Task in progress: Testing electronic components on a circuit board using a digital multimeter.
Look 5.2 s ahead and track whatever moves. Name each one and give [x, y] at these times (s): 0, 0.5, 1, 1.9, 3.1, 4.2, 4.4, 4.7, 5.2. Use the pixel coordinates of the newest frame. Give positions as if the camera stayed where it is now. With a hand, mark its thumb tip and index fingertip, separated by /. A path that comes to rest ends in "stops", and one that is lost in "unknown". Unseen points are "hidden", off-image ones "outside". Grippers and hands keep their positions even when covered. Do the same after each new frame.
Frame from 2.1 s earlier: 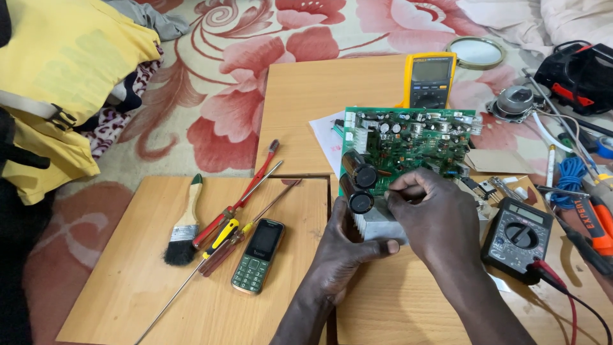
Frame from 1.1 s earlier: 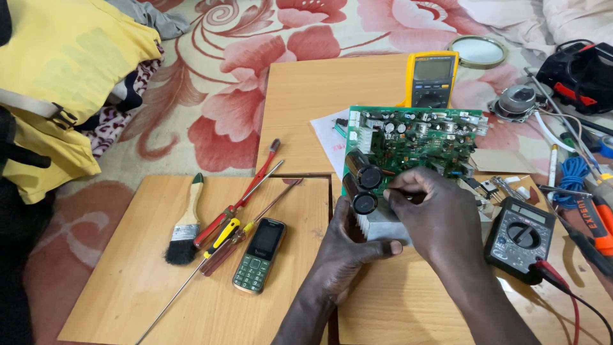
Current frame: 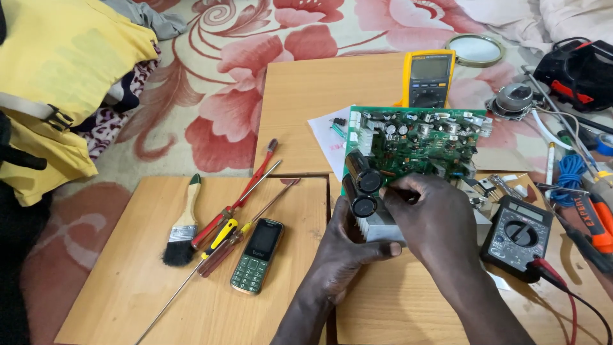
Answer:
left hand: [399, 249]/[375, 200] [399, 248]/[375, 200] [399, 249]/[374, 206] [399, 251]/[376, 202] [362, 214]/[372, 189] [349, 197]/[377, 185] [350, 197]/[376, 183] [348, 196]/[376, 182] [344, 193]/[371, 183]
right hand: [382, 191]/[389, 196] [384, 193]/[389, 203] [395, 197]/[391, 195] [386, 196]/[389, 200] [394, 198]/[393, 202] [389, 208]/[393, 214] [388, 208]/[393, 213] [390, 207]/[392, 214] [436, 172]/[436, 166]

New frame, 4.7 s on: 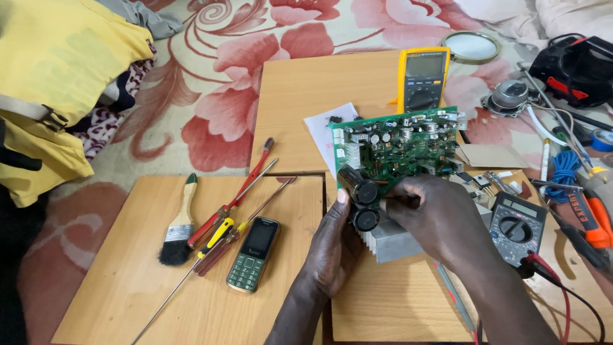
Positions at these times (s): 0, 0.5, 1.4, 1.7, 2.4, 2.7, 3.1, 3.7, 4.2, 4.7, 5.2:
green circuit board with heatsink: [399, 174] [399, 174] [403, 175] [403, 175] [402, 175] [391, 175] [384, 181] [385, 204] [378, 210] [402, 206] [401, 206]
left hand: [343, 194]/[371, 180] [340, 190]/[367, 180] [346, 195]/[369, 182] [345, 194]/[370, 183] [342, 194]/[366, 178] [318, 184]/[356, 173] [320, 200]/[366, 191] [332, 246]/[365, 232] [377, 256]/[358, 232] [345, 235]/[357, 226] [361, 239]/[366, 241]
right hand: [385, 204]/[388, 211] [431, 168]/[431, 163] [381, 210]/[387, 212] [384, 207]/[388, 209] [378, 210]/[390, 212] [382, 218]/[379, 211] [381, 226]/[377, 210] [383, 249]/[377, 216] [375, 248]/[366, 221] [422, 199]/[416, 188] [418, 203]/[405, 193]

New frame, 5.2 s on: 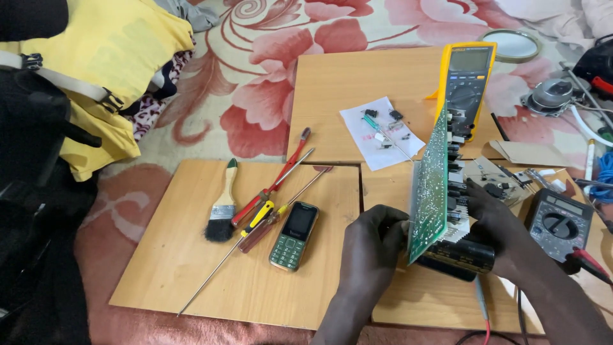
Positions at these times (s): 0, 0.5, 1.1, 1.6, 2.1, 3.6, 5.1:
left hand: [403, 225]/[408, 227] [408, 225]/[413, 226] [407, 223]/[407, 225] [401, 232]/[411, 227] [399, 237]/[412, 229] [395, 234]/[411, 227] [393, 247]/[416, 218]
right hand: [457, 195]/[443, 185] [455, 192]/[439, 186] [453, 215]/[439, 194] [441, 238]/[430, 210] [462, 204]/[454, 183] [457, 221]/[451, 191] [445, 232]/[441, 197]

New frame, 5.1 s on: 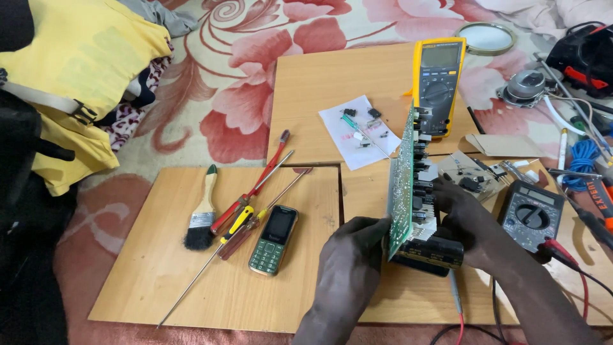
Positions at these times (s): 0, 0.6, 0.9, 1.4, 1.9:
green circuit board with heatsink: [413, 196] [405, 196] [387, 184] [376, 170] [388, 172]
left hand: [371, 247]/[392, 217] [406, 262]/[377, 220] [359, 228]/[361, 215] [319, 188]/[337, 190] [325, 179]/[345, 175]
right hand: [427, 228]/[422, 194] [430, 215]/[426, 169] [420, 191]/[428, 163] [438, 182]/[443, 183] [456, 185]/[460, 188]

